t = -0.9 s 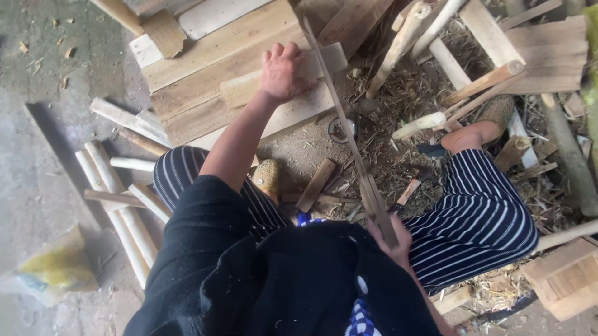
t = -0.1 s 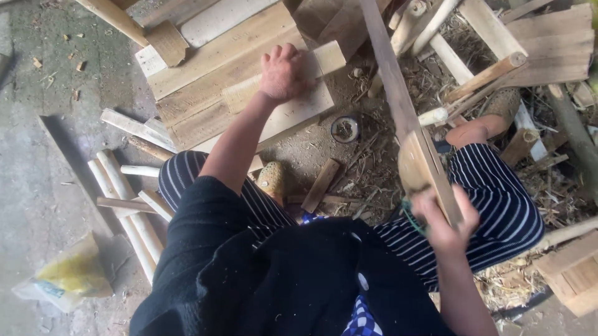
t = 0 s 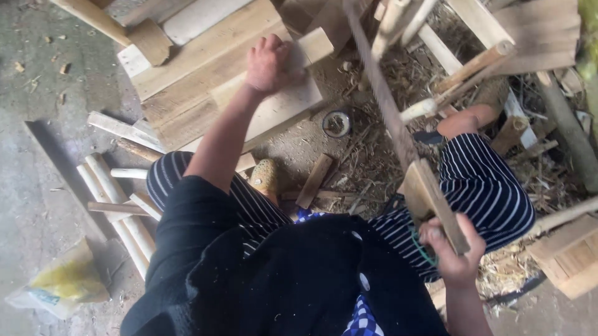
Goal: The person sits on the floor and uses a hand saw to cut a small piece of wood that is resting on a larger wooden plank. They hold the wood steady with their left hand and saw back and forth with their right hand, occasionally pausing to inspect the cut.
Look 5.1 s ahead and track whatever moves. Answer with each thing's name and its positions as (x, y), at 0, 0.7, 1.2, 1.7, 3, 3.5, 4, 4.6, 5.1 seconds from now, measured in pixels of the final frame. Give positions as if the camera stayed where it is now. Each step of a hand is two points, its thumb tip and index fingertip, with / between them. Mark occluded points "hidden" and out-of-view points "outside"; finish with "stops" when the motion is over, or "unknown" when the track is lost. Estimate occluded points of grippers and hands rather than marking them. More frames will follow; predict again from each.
hand saw with wooden handle: (398, 133) (379, 174) (380, 175) (404, 184) (319, 87) (320, 89) (319, 89) (321, 95) (329, 118)
small flat wooden slat: (274, 68) (318, 88) (326, 107) (266, 65) (269, 71) stops
left hand: (304, 72)/(289, 45) (335, 69)/(353, 65) (351, 93)/(357, 77) (297, 71)/(294, 48) stops
right hand: (432, 229)/(430, 224) (379, 229)/(379, 229) (375, 239)/(370, 232) (402, 215)/(412, 218) (340, 148)/(342, 150) (338, 150)/(339, 150) (340, 149)/(340, 150) (342, 157)/(342, 158) (347, 186)/(348, 181)

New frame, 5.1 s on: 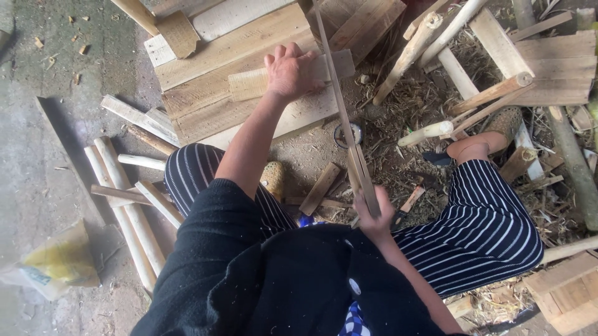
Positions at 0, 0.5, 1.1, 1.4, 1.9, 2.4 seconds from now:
hand saw with wooden handle: (347, 129) (337, 82) (345, 109) (344, 102) (351, 128) (377, 88)
right hand: (357, 198)/(358, 193) (344, 140)/(347, 147) (351, 167)/(351, 169) (351, 161)/(352, 164) (364, 190)/(362, 191) (394, 167)/(391, 171)

